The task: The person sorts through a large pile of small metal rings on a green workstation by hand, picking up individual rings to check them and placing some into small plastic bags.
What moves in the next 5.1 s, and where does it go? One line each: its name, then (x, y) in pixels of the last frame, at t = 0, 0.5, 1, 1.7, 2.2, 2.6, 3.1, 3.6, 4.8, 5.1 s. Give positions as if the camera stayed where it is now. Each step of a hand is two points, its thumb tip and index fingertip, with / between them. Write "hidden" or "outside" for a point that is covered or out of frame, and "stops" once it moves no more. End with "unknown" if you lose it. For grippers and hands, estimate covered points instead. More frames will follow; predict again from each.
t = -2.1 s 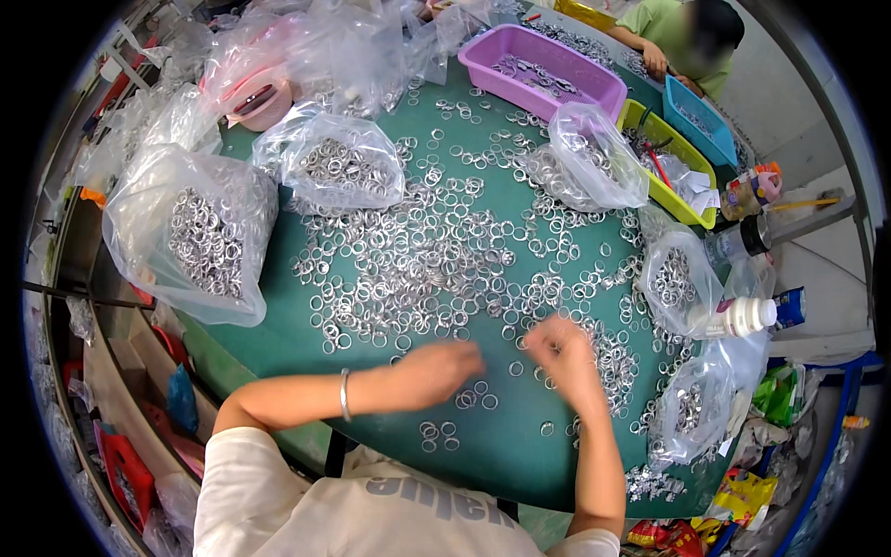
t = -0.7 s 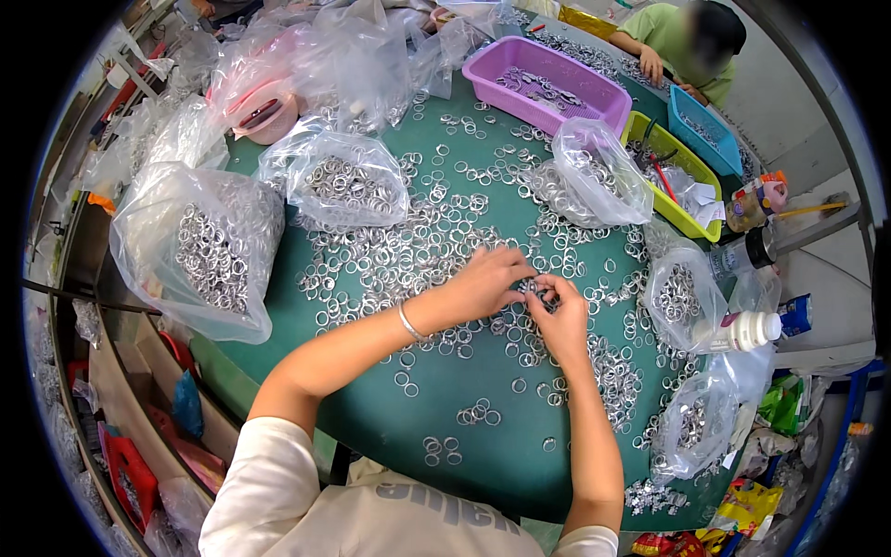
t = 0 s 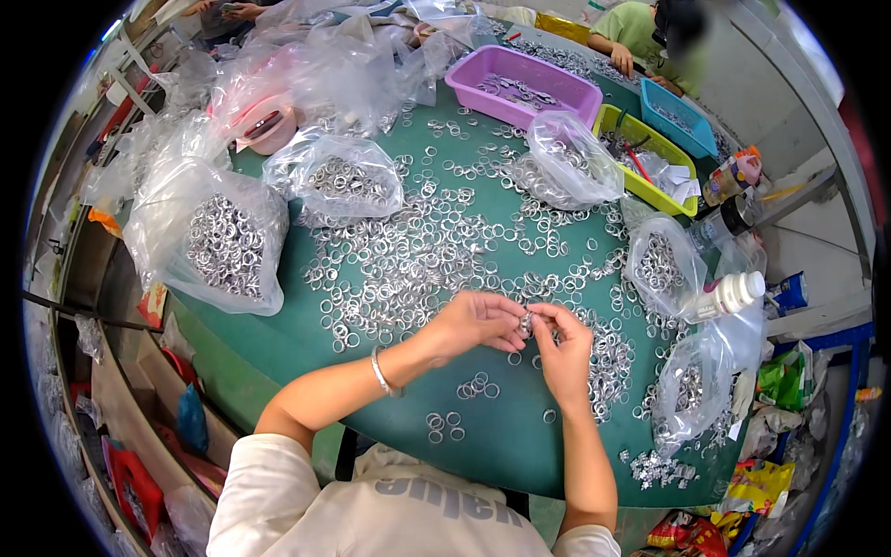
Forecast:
silver ring with ornament: (525, 323) (523, 349) (505, 357) (673, 475) hidden hidden hidden hidden hidden hidden
small silver ring: hidden hidden hidden hidden (476, 252) (493, 316) (481, 289) (486, 293) hidden hidden
left hand: (516, 323)/(526, 317) (513, 350)/(523, 343) (502, 359)/(505, 341) (456, 271)/(460, 252) (474, 254)/(477, 244) (490, 322)/(499, 304) (481, 302)/(485, 281) (483, 308)/(492, 281) (482, 376)/(492, 353) (506, 318)/(524, 288)
right hand: (533, 318)/(531, 305) (536, 347)/(532, 338) (513, 357)/(513, 350) (670, 455)/(671, 455) (513, 286)/(525, 262) (496, 322)/(497, 314) (527, 221)/(534, 223) (509, 296)/(506, 276) (692, 388)/(697, 373) (544, 341)/(571, 310)

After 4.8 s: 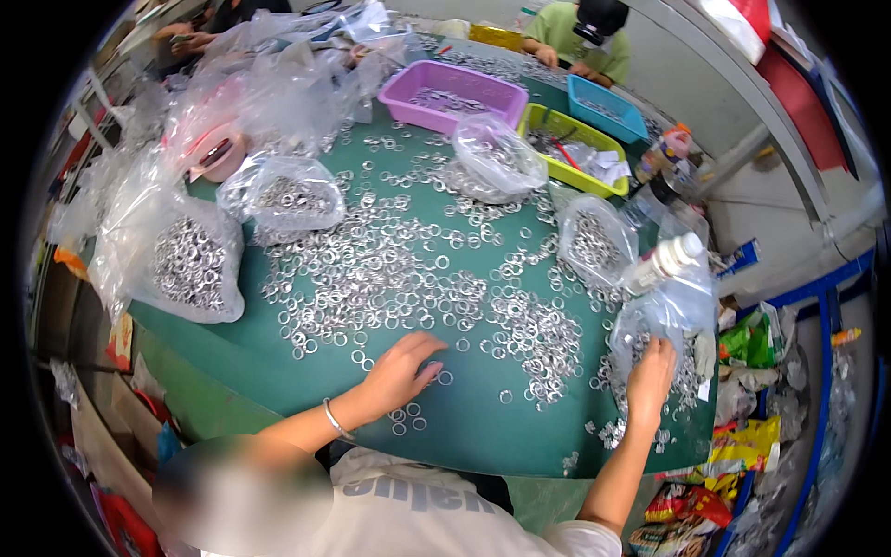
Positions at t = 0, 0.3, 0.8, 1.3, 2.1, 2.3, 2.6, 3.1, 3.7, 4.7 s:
left hand: (435, 367)/(441, 343) (451, 310)/(464, 280) (414, 316)/(428, 297) (431, 306)/(448, 283) (444, 280)/(451, 277) (428, 280)/(438, 271) (486, 327)/(501, 311) (513, 308)/(515, 305) (440, 409)/(462, 395) (457, 318)/(484, 301)
right hand: (645, 353)/(648, 338) (491, 329)/(513, 296) (512, 346)/(512, 329) (506, 314)/(508, 308) (509, 311)/(511, 306) (471, 386)/(472, 379) (529, 341)/(542, 323) (542, 333)/(554, 311) (539, 357)/(554, 333) (470, 381)/(472, 358)

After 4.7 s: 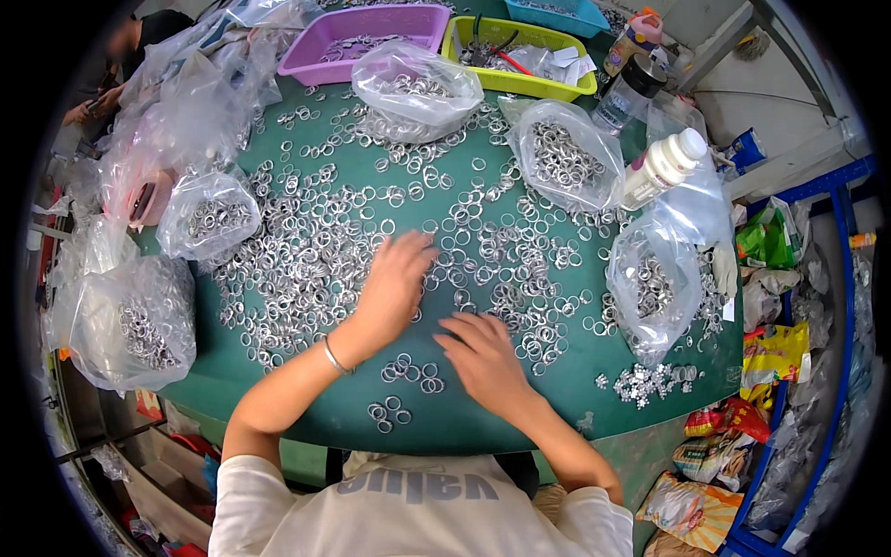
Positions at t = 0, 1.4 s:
left hand: (421, 286)/(446, 260) (507, 278)/(506, 271)
right hand: (452, 355)/(447, 330) (556, 293)/(557, 290)

